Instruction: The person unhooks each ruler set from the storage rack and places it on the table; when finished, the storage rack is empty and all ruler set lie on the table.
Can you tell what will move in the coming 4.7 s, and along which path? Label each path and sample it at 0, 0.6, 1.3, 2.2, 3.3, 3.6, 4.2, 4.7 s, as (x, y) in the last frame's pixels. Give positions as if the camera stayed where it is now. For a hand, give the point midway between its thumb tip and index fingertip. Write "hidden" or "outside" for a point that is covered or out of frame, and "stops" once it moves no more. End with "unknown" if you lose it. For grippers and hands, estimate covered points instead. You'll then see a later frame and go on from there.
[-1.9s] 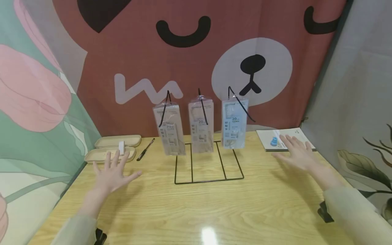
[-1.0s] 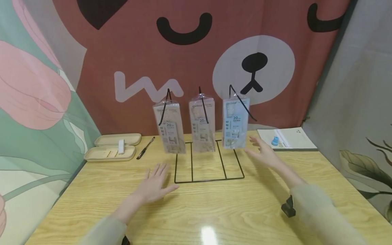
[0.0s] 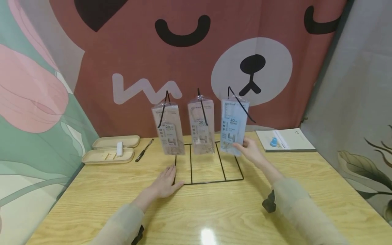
blue ruler set packet: (234, 127) (240, 143) (282, 168) (273, 190) (268, 190) stops
pink ruler set packet: hidden (231, 122) (231, 122) (231, 122) (231, 122) (231, 122) (232, 125) (238, 134)
right hand: (235, 141) (243, 159) (285, 186) (284, 198) (254, 146) (246, 141) (234, 136) (240, 148)

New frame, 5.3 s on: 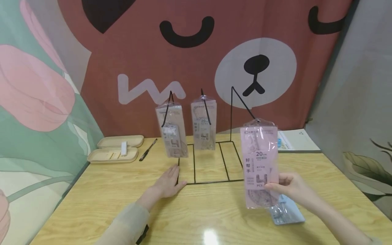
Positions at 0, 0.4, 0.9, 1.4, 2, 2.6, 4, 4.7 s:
pink ruler set packet: (261, 166) (287, 170) (307, 179) (300, 187) stops
grey ruler set packet: (204, 125) (204, 125) (204, 125) (204, 125) (204, 125) (204, 125) (208, 145) (223, 172)
right hand: (267, 184) (295, 188) (317, 181) (314, 183) (263, 157) (225, 144) (214, 160) (233, 189)

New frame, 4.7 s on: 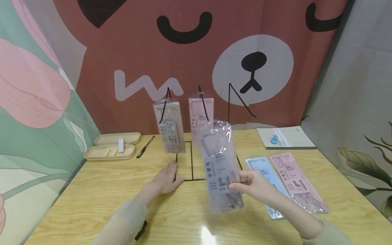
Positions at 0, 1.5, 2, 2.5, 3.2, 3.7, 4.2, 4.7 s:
grey ruler set packet: (221, 168) hidden (326, 178) stops

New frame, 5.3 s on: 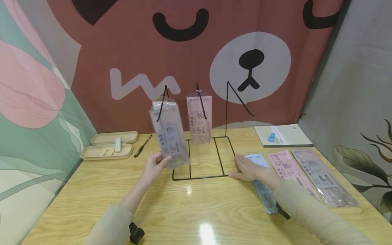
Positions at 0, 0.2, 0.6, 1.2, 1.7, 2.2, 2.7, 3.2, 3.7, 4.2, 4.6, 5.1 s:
grey ruler set packet: (170, 137) (166, 145) (154, 160) (145, 175) (153, 185) (157, 186) stops
white ruler set packet with black cats: (164, 105) (164, 105) (164, 105) (164, 105) (164, 105) (164, 105) (164, 105) (169, 125) (166, 136) (156, 154) (121, 152) (127, 185)
left hand: (173, 157) (167, 165) (156, 174) (140, 189) (143, 193) (153, 151) (167, 139) (169, 142) (164, 157) (155, 170) (122, 174) (120, 196)

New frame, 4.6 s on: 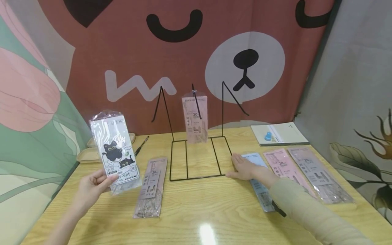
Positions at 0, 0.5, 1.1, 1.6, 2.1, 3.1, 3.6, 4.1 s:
white ruler set packet with black cats: (116, 153) (122, 186) (126, 189) stops
pink ruler set packet: (195, 119) (195, 119) (195, 119) (195, 119) (195, 119) (197, 124) (198, 142) hidden
left hand: (119, 176) (116, 197) (117, 181) (150, 151) (184, 131) (199, 140) (197, 158) unknown

